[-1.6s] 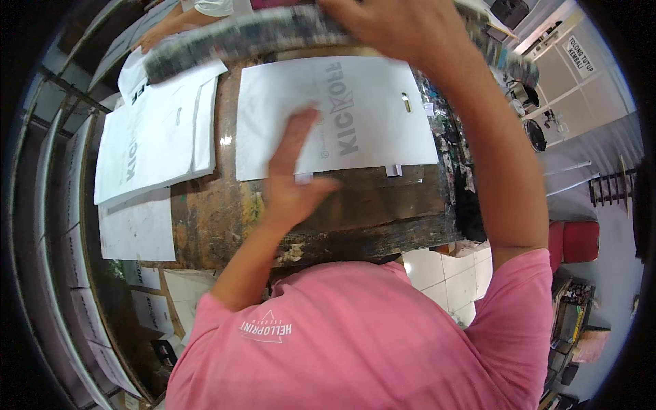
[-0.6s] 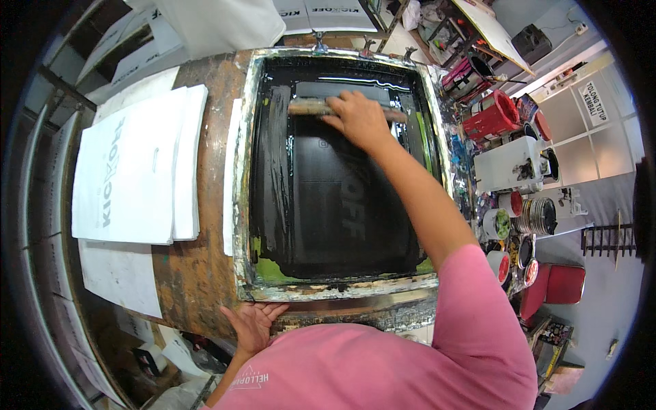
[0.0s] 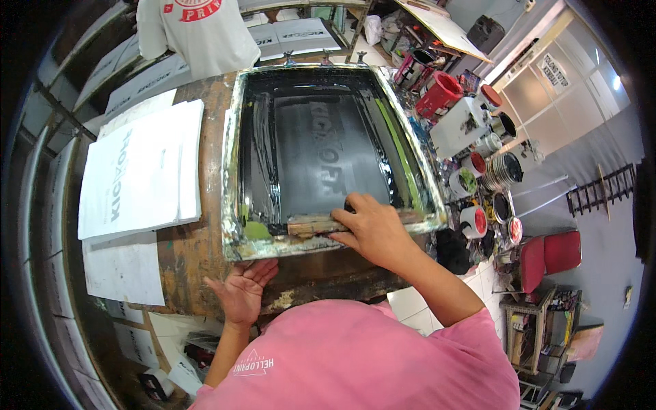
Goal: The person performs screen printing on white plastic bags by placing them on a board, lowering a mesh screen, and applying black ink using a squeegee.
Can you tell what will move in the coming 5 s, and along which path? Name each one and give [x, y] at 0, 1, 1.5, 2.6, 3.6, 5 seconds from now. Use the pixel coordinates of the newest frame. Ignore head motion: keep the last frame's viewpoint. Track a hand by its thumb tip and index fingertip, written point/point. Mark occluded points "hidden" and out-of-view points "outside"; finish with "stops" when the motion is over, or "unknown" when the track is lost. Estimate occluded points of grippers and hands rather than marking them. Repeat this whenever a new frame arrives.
hinged screen printing frame: [328, 156] [285, 42] [290, 51] [317, 157] [324, 159] [266, 56]
wooden squeegee: [351, 222] [340, 102] [328, 2] [319, 97] [334, 220] outside
white KICKOFF plastic bag: hidden [314, 153] [260, 174] [154, 175] [154, 175] hidden
white KICKOFF plastic bag: hidden hidden [369, 127] hidden hidden [301, 154]
left hand: [200, 279]/[253, 255] [278, 191]/[245, 169] [161, 203]/[151, 188] [217, 261]/[254, 263] [214, 259]/[254, 253] [224, 190]/[212, 174]
right hand: [334, 234]/[340, 215] outside/[373, 7] outside/[369, 8] [307, 104]/[300, 94] [317, 232]/[322, 215] outside/[340, 4]

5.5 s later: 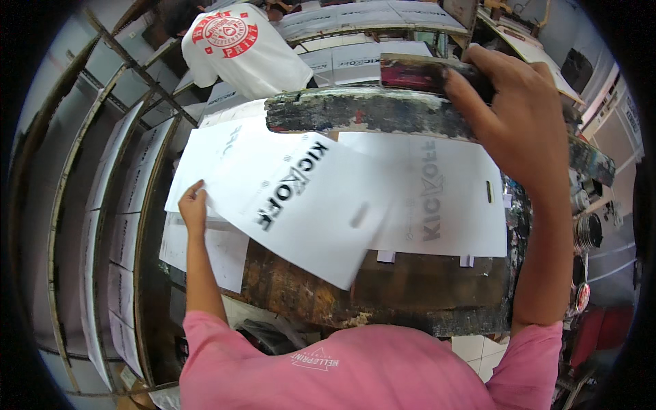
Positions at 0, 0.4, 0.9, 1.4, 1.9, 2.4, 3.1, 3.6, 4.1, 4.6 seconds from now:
hinged screen printing frame: [420, 113] [430, 167] [424, 193] [424, 191] [430, 189] [418, 130] [381, 67] [429, 123] [419, 188] [419, 195]
wooden squeegee: [451, 75] [447, 207] [424, 248] [420, 129] [442, 253] [461, 102] [459, 31] [469, 97] [422, 138] [419, 157]
white KICKOFF plastic bag: [297, 200] [256, 186] [256, 186] [256, 186] [256, 186] [256, 186] hidden hidden hidden hidden
white KICKOFF plastic bag: [428, 193] [428, 193] [428, 193] [428, 193] [428, 193] [428, 193] [374, 189] [282, 192] [260, 186] [260, 186]
left hand: [202, 195]/[200, 185] [276, 263]/[329, 228] [308, 273]/[341, 282] [300, 275]/[342, 279] [282, 275]/[338, 271] [377, 266]/[349, 229] [284, 208]/[272, 190] [249, 188]/[238, 168] [307, 268]/[344, 274] [305, 271]/[343, 278]
right hand: [454, 78]/[472, 52] [434, 216]/[454, 174] [409, 263]/[412, 239] [406, 135]/[413, 128] [434, 261]/[441, 238] [475, 102]/[485, 105] [482, 34]/[487, 43] [467, 97]/[485, 75] [418, 144]/[413, 133] [407, 164]/[413, 152]

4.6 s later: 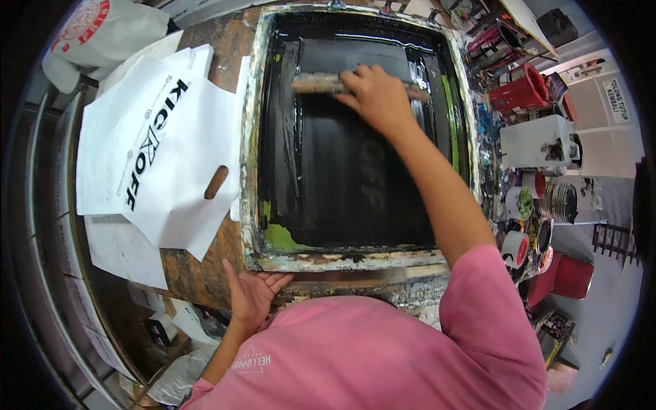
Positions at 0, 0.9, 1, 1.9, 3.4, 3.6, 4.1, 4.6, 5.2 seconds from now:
hinged screen printing frame: [359, 138] [366, 141] [372, 136] outside [368, 129] [367, 136] [363, 133] [371, 141] [390, 63]
wooden squeegee: [359, 88] [396, 233] [406, 222] hidden [371, 245] [367, 224] [363, 55] [386, 244] [607, 85]
white KICKOFF plastic bag: [519, 203] [519, 203] [519, 203] [347, 159] [150, 155] stops
left hand: [220, 258]/[270, 250] [181, 299]/[242, 261] [195, 303]/[247, 251] [320, 186]/[282, 145] [211, 257]/[268, 240] [214, 262]/[268, 250] [215, 266]/[265, 251] [207, 275]/[263, 250] [307, 236]/[261, 193]
right hand: [341, 97]/[350, 81] [377, 250]/[408, 223] [383, 244]/[417, 215] unknown

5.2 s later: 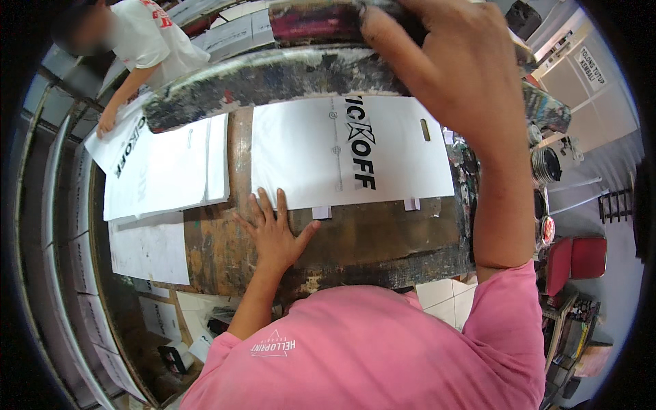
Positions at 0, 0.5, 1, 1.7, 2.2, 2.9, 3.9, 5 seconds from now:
hinged screen printing frame: [354, 74] [307, 17] [319, 47] [356, 135] [349, 146] [357, 138] [325, 31] [341, 51]
wooden squeegee: [369, 23] [366, 0] outside [367, 138] [339, 79] [371, 203] hidden [368, 6]
white KICKOFF plastic bag: [348, 151] [348, 111] [222, 196] [180, 179] [180, 179] [180, 179] [180, 179] hidden
white KICKOFF plastic bag: hidden [338, 134] [338, 134] [338, 134] [338, 134] [338, 134] [338, 134] [181, 163]
left hand: [316, 224]/[275, 191] [273, 169]/[253, 147] [132, 194]/[124, 174] [234, 243]/[280, 232] [239, 246]/[280, 247] [243, 236]/[278, 232] [322, 223]/[281, 191] [119, 169]/[101, 161]
right hand: [377, 7]/[423, 15] outside outside [369, 152]/[359, 133] [324, 86]/[331, 75] [358, 217]/[367, 199] outside/[408, 13] [374, 4]/outside

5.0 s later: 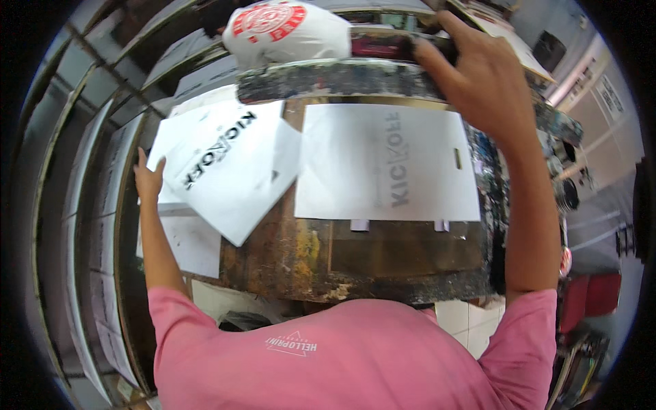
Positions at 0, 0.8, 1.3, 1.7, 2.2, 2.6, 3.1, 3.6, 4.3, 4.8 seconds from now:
hinged screen printing frame: [390, 80] [392, 164] [392, 164] [399, 163] [413, 119] [357, 72] [348, 47] [382, 84] [389, 159] [388, 168]
wooden squeegee: [420, 47] [400, 201] [390, 107] [414, 227] [439, 94] [420, 22] [418, 3] [424, 43] [391, 109] [384, 130]
white KICKOFF plastic bag: [387, 162] [387, 162] [387, 162] [387, 162] [387, 162] [387, 162] [360, 152] [229, 172] [232, 159] [232, 159]
left hand: [165, 159]/[148, 148] [273, 250]/[311, 261] [275, 247]/[313, 253] [277, 247]/[316, 246] [350, 224]/[318, 187] [362, 229]/[325, 196] [277, 183]/[261, 164] [162, 182]/[152, 167] [284, 244]/[316, 256] [280, 245]/[320, 261]
right hand: [426, 47]/[443, 15] [389, 217]/[389, 194] [374, 110]/[383, 105] [402, 239]/[408, 222] [429, 98]/[450, 89] [438, 27]/[454, 40] [435, 7]/[446, 12] [426, 42]/[445, 28] [386, 115]/[377, 103] [370, 139]/[373, 126]

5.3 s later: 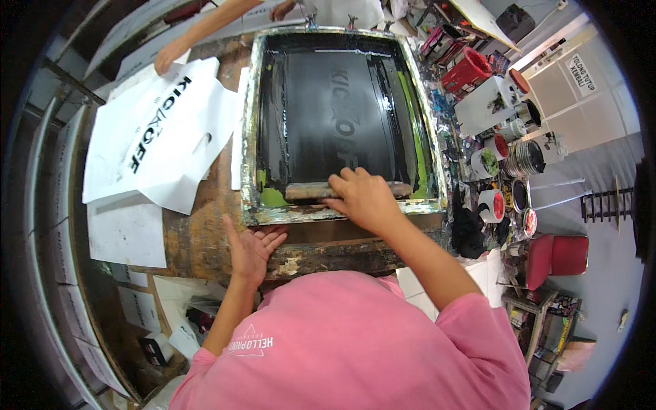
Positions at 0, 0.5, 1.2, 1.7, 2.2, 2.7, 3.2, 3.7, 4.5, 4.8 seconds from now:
hinged screen printing frame: [340, 123] [345, 99] outside [312, 28] [339, 33] [339, 117] [334, 112] [334, 112] [323, 61] outside
wooden squeegee: [346, 191] [354, 111] [349, 21] outside outside [354, 194] [339, 121] [333, 82] [354, 22] outside
white KICKOFF plastic bag: [403, 97] [403, 97] [314, 98] [235, 134] [168, 137] [164, 124] stops
left hand: [222, 217]/[265, 217] [184, 230]/[238, 169] [303, 146]/[273, 121] [149, 171]/[137, 147] [108, 135]/[91, 127] [208, 220]/[259, 213] [214, 235]/[258, 239] [220, 228]/[262, 223] [295, 202]/[257, 158] [303, 204]/[260, 173]
right hand: [332, 204]/[340, 186] [339, 127]/[363, 104] outside outside outside [342, 209]/[343, 186] [328, 135]/[328, 115] [318, 86]/[327, 81] [354, 33]/[382, 24] outside

